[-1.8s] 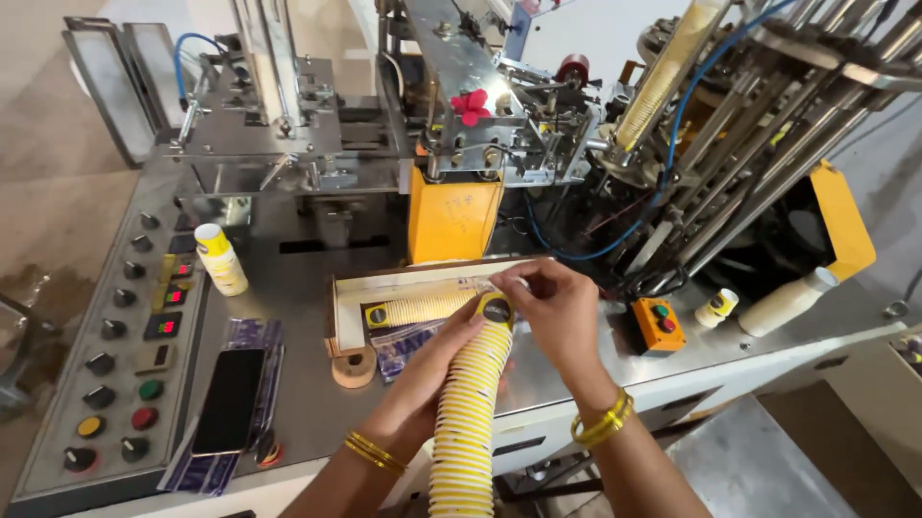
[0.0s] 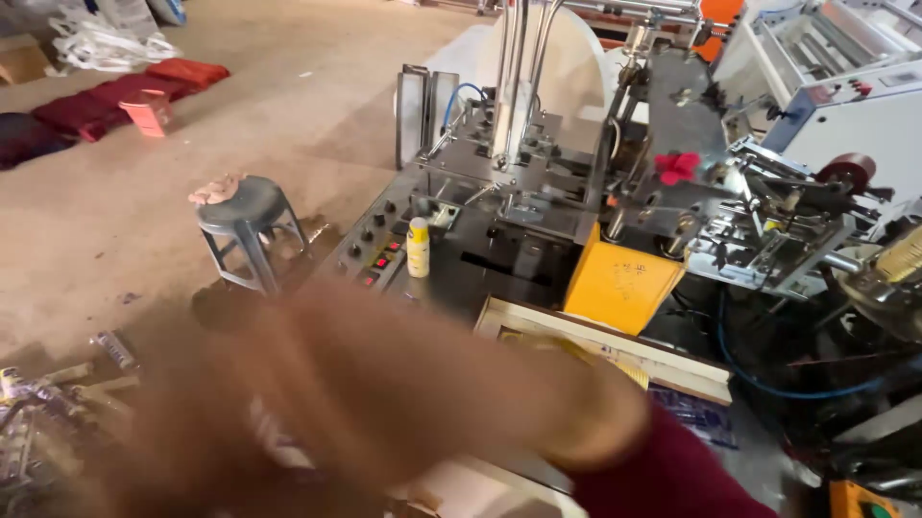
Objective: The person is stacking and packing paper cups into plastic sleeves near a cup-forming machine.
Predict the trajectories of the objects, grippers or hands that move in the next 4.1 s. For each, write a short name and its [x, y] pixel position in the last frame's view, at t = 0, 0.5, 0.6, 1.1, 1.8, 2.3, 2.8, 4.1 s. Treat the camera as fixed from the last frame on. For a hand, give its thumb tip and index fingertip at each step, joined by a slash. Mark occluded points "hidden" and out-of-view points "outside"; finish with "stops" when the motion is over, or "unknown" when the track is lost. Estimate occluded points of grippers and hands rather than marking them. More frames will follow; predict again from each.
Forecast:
purple-printed plastic sleeve: [281, 439] outside outside outside [366, 512] outside hidden hidden
stack of yellow paper cups: [583, 355] [583, 355] [583, 355] [583, 355] [583, 355] [583, 355] [583, 355] [551, 326]
right hand: [211, 244]/[217, 245] [249, 505]/[244, 499] outside [364, 504]/[358, 496] [377, 509]/[385, 476] outside [531, 479]/[530, 462] [584, 375]/[615, 352]

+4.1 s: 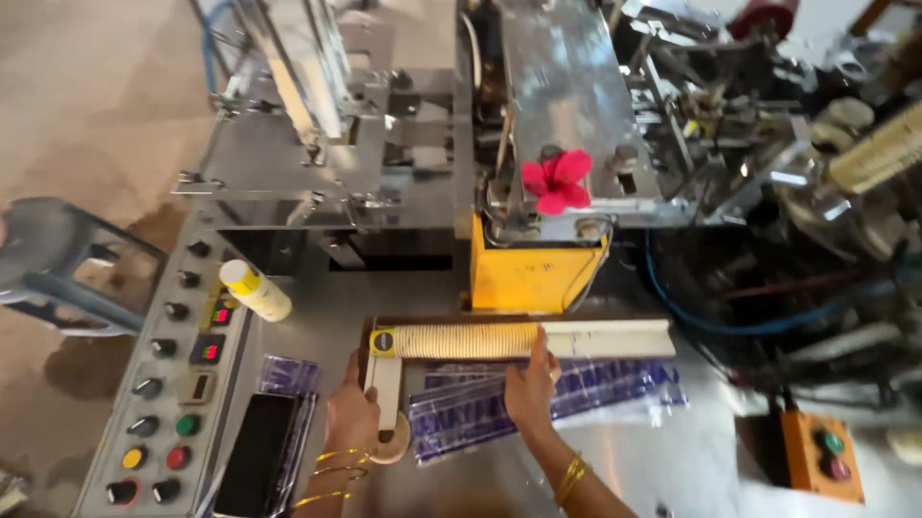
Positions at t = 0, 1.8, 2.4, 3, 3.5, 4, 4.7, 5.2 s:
stack of yellow paper cups: [458, 341] [498, 384] [498, 384] [498, 384] [516, 360] [501, 360] [480, 358] [486, 355]
stack of yellow paper cups: [879, 151] outside [539, 407] [493, 402] [498, 397] [498, 397] [508, 399] [498, 394]
short stack of yellow cups: hidden hidden hidden [598, 369] [571, 363] [587, 363] hidden hidden
left hand: [379, 392]/[358, 352] outside [499, 437]/[511, 392] [554, 423]/[557, 389] [563, 389]/[560, 368] [575, 384]/[572, 348] [520, 399]/[516, 369] [566, 377]/[565, 344]

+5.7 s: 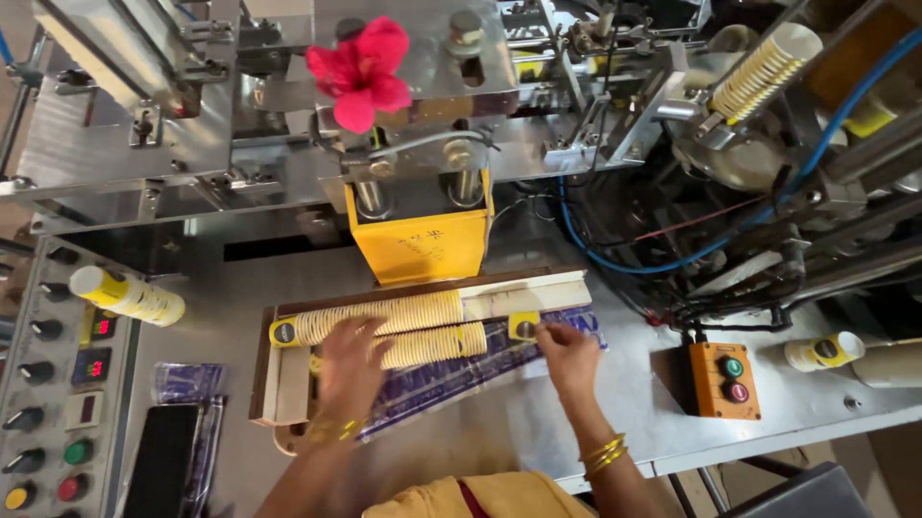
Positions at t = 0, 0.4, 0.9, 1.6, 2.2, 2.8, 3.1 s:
purple-printed plastic sleeve: hidden hidden [458, 377] [465, 361] [437, 367] [406, 366] [293, 369]
single yellow paper cup: [524, 327] [488, 336] hidden hidden hidden hidden hidden
left hand: [391, 346]/[384, 319] [359, 373]/[360, 338] [416, 424]/[422, 396] [420, 386]/[415, 376] [322, 367]/[328, 357] [247, 364]/[241, 353] [211, 378]/[208, 357]
right hand: [540, 326]/[544, 324] [503, 330]/[497, 327] [479, 397]/[483, 375] [460, 398]/[465, 365] [552, 343]/[541, 329] [569, 340]/[557, 308] [403, 425]/[391, 395]

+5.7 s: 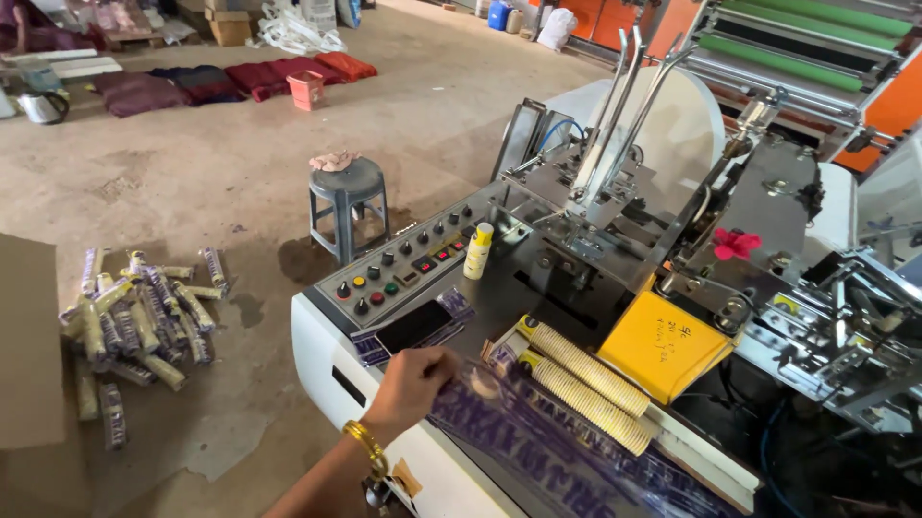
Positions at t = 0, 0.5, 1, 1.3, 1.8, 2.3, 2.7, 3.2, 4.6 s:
purple-printed plastic sleeve: [526, 439] [491, 456] outside outside outside outside [572, 487] [556, 501] [584, 505]
left hand: [459, 367]/[463, 362] [443, 375]/[454, 366] outside outside outside/[615, 516] [591, 482]/[575, 477] [556, 467]/[592, 426] [563, 475]/[564, 461] [572, 479]/[587, 459]

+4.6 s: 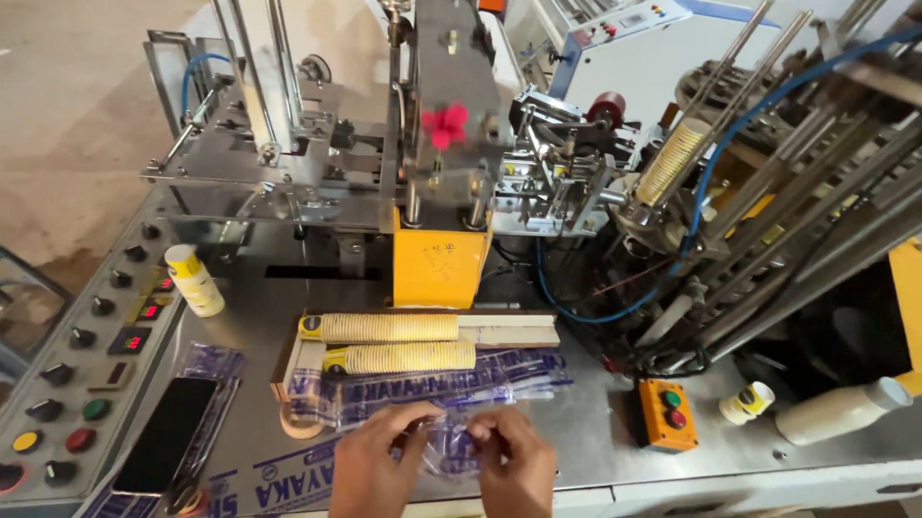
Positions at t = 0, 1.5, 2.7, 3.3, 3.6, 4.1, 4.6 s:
stack of yellow paper cups: [379, 327] [390, 318] [367, 366] [511, 478] outside outside outside
purple-printed plastic sleeve: [452, 439] [497, 410] [450, 398] [571, 404] [580, 408] [508, 409] [450, 363]
left hand: [431, 429]/[434, 401] [325, 341]/[327, 327] [377, 314]/[398, 301] [532, 369]/[550, 338] [529, 442]/[532, 392] [527, 471]/[535, 399] [458, 432]/[473, 370]
right hand: [480, 429]/[476, 426] [499, 346]/[501, 350] [553, 461]/[530, 456] [573, 399]/[562, 383] [603, 381]/[603, 366] [552, 385]/[554, 374] [505, 343]/[509, 342]

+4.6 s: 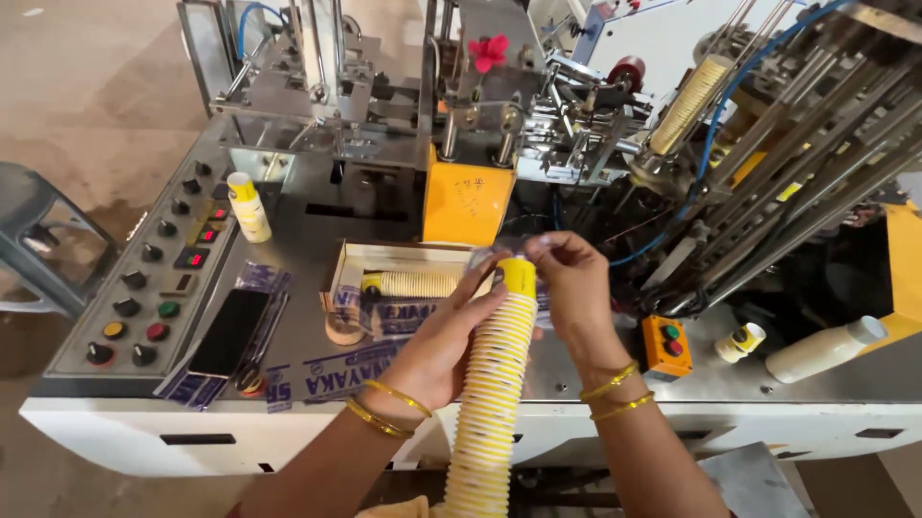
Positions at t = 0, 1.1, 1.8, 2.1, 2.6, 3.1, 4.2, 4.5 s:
stack of yellow paper cups: [493, 388] [497, 392] [522, 352] [498, 410] [581, 303] [611, 258] [477, 426] [415, 409]
purple-printed plastic sleeve: [483, 266] [447, 290] [526, 333] [505, 412] [597, 313] [608, 279] [479, 417] [416, 401]
left hand: [498, 294]/[507, 258] [495, 302]/[493, 302] [450, 382]/[439, 384] [479, 381]/[471, 381] [555, 309]/[552, 301] [562, 309]/[559, 329] [468, 385]/[467, 376] [408, 372]/[410, 367]
right hand: [530, 249]/[533, 248] [552, 317]/[548, 317] [551, 370]/[549, 375] [527, 379]/[538, 374] [661, 345]/[648, 322] [690, 349]/[681, 341] [501, 391]/[507, 378] [422, 422]/[437, 393]

